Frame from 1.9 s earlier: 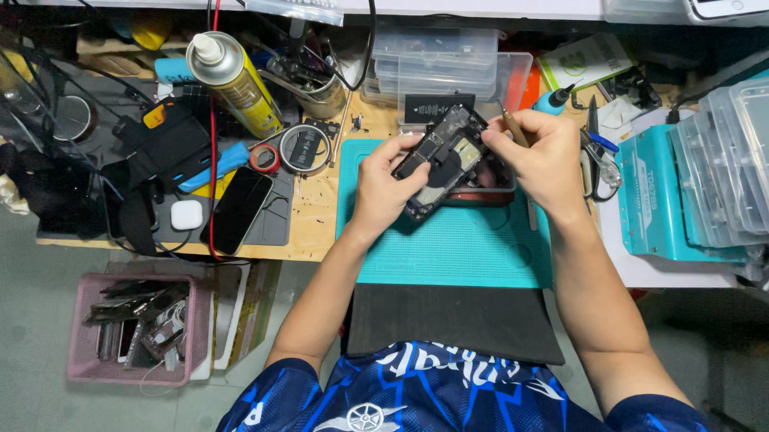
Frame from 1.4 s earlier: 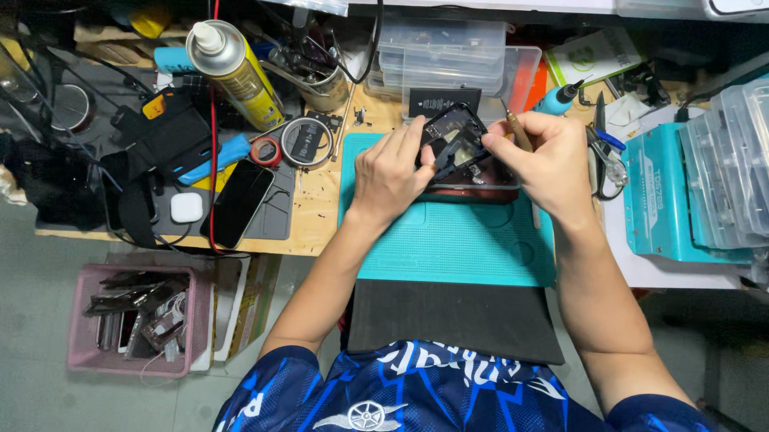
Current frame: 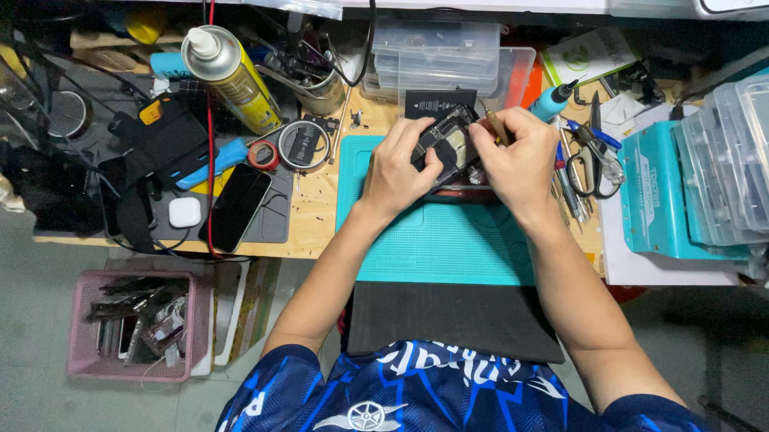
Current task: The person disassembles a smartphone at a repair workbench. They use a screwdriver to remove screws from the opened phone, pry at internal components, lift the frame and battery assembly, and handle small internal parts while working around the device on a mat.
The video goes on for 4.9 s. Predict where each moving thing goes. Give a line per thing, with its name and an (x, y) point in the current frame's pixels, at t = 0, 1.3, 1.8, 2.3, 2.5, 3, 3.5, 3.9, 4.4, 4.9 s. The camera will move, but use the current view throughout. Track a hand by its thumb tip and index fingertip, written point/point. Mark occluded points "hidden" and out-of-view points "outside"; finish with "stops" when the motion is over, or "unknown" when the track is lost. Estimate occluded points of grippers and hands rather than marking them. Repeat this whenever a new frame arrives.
opened smartphone chassis: (446, 149) (442, 150) (444, 150) (442, 152) (442, 151) (443, 150) (395, 145) (400, 144) (414, 142) (476, 132)
brass-colored screwdriver: (496, 126) (495, 113) (512, 113) (506, 115) (506, 113) (512, 109) (498, 115) (498, 118) (501, 120) (569, 112)
small black flex cable part: hidden (479, 100) (488, 103) (485, 104) (488, 116) (496, 146) (477, 133) (477, 132) (487, 101) (560, 93)
left hand: (431, 151)/(430, 119) (423, 151)/(424, 115) (420, 154)/(424, 114) (420, 154)/(427, 113) (418, 154)/(427, 114) (419, 151)/(429, 112) (379, 148)/(377, 109) (384, 148)/(383, 108) (397, 145)/(396, 103) (451, 133)/(463, 89)
right hand: (477, 125)/(486, 127) (483, 111)/(494, 114) (495, 111)/(505, 110) (487, 112)/(503, 119) (482, 116)/(506, 111) (499, 110)/(507, 101) (481, 136)/(494, 123) (482, 138)/(492, 122) (490, 129)/(500, 125) (543, 102)/(559, 126)

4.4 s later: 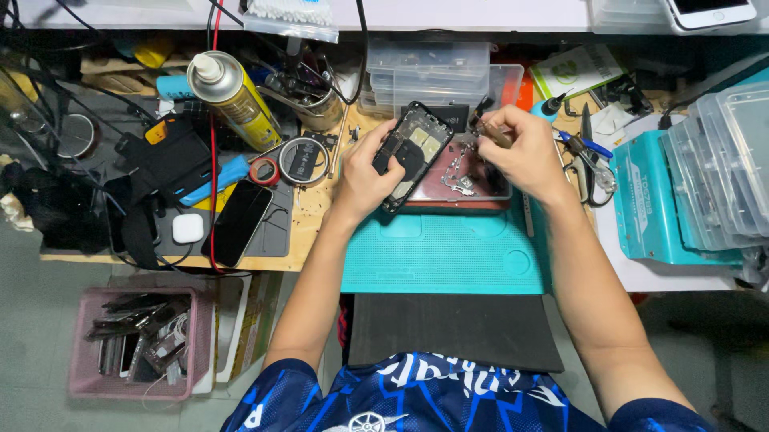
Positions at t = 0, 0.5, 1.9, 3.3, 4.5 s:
opened smartphone chassis: (410, 156) (469, 145) (458, 163) (462, 161) (465, 164)
brass-colored screwdriver: (494, 133) (558, 124) (510, 139) (525, 123) (528, 122)
small black flex cable part: (479, 115) (548, 106) (493, 138) (496, 121) (496, 121)
left hand: (393, 159)/(391, 119) (445, 147)/(454, 105) (439, 168)/(445, 103) (440, 170)/(444, 112) (438, 171)/(441, 113)
right hand: (483, 142)/(492, 138) (533, 115)/(549, 137) (485, 150)/(505, 125) (498, 132)/(513, 127) (501, 130)/(515, 125)

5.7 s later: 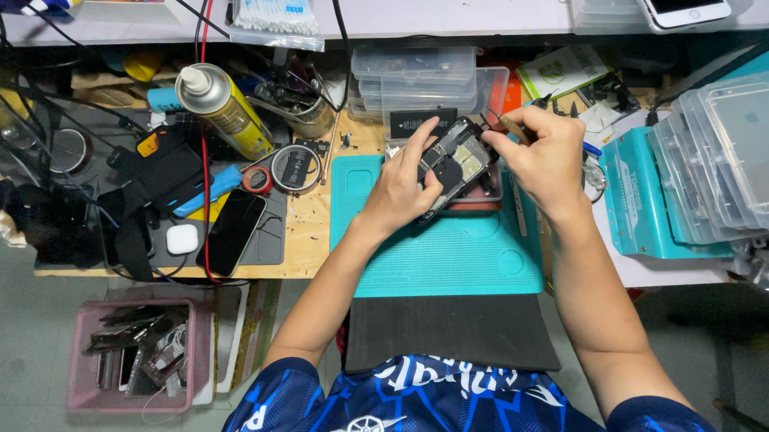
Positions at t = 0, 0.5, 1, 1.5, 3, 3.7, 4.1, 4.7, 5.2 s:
opened smartphone chassis: (455, 166) (454, 167) (452, 167) (447, 179) (454, 197) (451, 198) (453, 195) (456, 199) (451, 207)
brass-colored screwdriver: (511, 127) (509, 128) (500, 133) (486, 143) (474, 152) (474, 156) (489, 140) (503, 137) (496, 141)
left hand: (430, 176)/(432, 117) (430, 176)/(430, 118) (433, 175)/(436, 118) (443, 178)/(438, 134) (441, 158)/(453, 156) (439, 159)/(451, 157) (440, 155)/(451, 149) (446, 162)/(456, 157) (445, 161)/(455, 158)
right hand: (487, 135)/(500, 126) (486, 135)/(499, 128) (479, 140)/(487, 131) (469, 145)/(481, 136) (464, 157)/(459, 142) (464, 163)/(460, 143) (473, 154)/(470, 137) (483, 152)/(478, 147) (476, 153)/(471, 151)

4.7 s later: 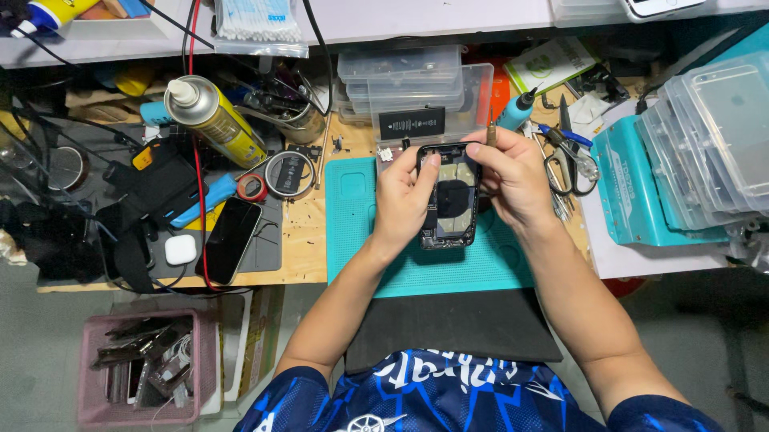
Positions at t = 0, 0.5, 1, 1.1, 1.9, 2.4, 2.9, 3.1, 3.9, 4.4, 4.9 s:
opened smartphone chassis: (448, 196) (444, 204) (442, 205) (442, 207) (438, 203) (435, 208) (437, 209) (436, 209) (437, 206) (435, 178) (440, 182)
brass-colored screwdriver: (491, 132) (485, 136) (478, 141) (479, 141) (469, 145) (470, 150) (469, 149) (467, 150) (459, 158) (446, 161) (439, 160)
left hand: (436, 160)/(446, 154) (435, 159)/(445, 156) (433, 157)/(444, 152) (420, 155)/(438, 153) (420, 154)/(431, 150) (427, 159)/(439, 150) (431, 164)/(441, 151) (430, 166)/(440, 155) (423, 164)/(440, 156) (409, 149)/(417, 134) (414, 152)/(424, 139)
right hand: (472, 147)/(467, 143) (465, 149)/(461, 147) (449, 154)/(455, 145) (450, 151)/(452, 143) (444, 156)/(454, 143) (449, 163)/(448, 146) (449, 158)/(451, 152) (447, 159)/(448, 152) (447, 164)/(443, 144) (451, 168)/(446, 152) (445, 165)/(442, 150)

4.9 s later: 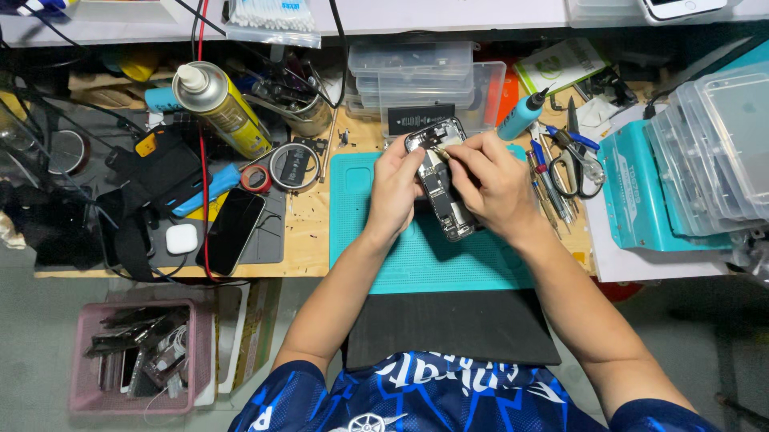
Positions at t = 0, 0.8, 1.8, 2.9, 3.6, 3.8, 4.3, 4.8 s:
opened smartphone chassis: (446, 180) (445, 182) (444, 184) (452, 175) (461, 163) (461, 162) (440, 147) (443, 154)
brass-colored screwdriver: (447, 157) (455, 162) (455, 169) (483, 141) (489, 132) (484, 127) (461, 146) (461, 158)
left hand: (421, 148)/(431, 136) (417, 149)/(430, 137) (413, 149)/(429, 139) (434, 153)/(441, 134) (445, 136)/(452, 112) (440, 141)/(449, 118) (422, 152)/(428, 125) (420, 155)/(430, 131)
right hand: (453, 162)/(451, 146) (454, 165)/(452, 150) (454, 170)/(452, 156) (461, 147)/(466, 130) (478, 144)/(470, 125) (476, 136)/(466, 123) (432, 156)/(444, 136) (434, 166)/(440, 144)

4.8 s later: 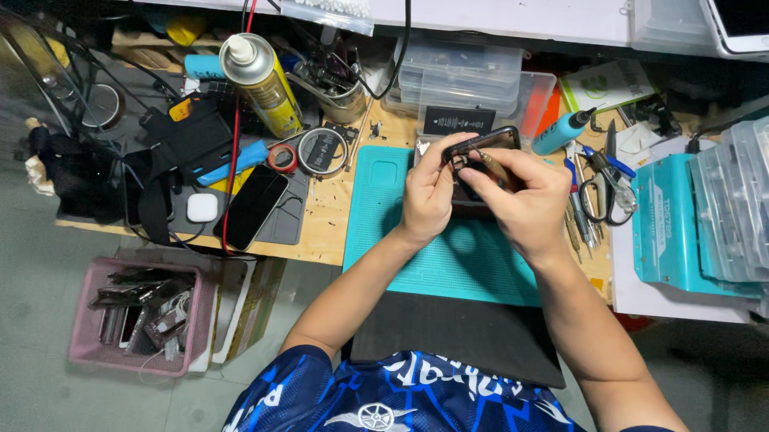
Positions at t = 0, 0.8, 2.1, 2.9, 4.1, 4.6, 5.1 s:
opened smartphone chassis: (478, 162) (480, 166) (449, 176) (468, 200) (455, 205) stops
brass-colored screwdriver: (497, 169) (495, 155) (538, 149) (503, 147) (509, 151) (514, 146) (511, 145)
left hand: (454, 160)/(469, 136) (456, 159)/(468, 136) (426, 142)/(436, 128) (461, 156)/(469, 146) (458, 153)/(462, 146) stops
right hand: (468, 173)/(477, 152) (480, 157)/(477, 153) (531, 151)/(527, 141) (479, 150)/(490, 138) (492, 155)/(487, 148) stops

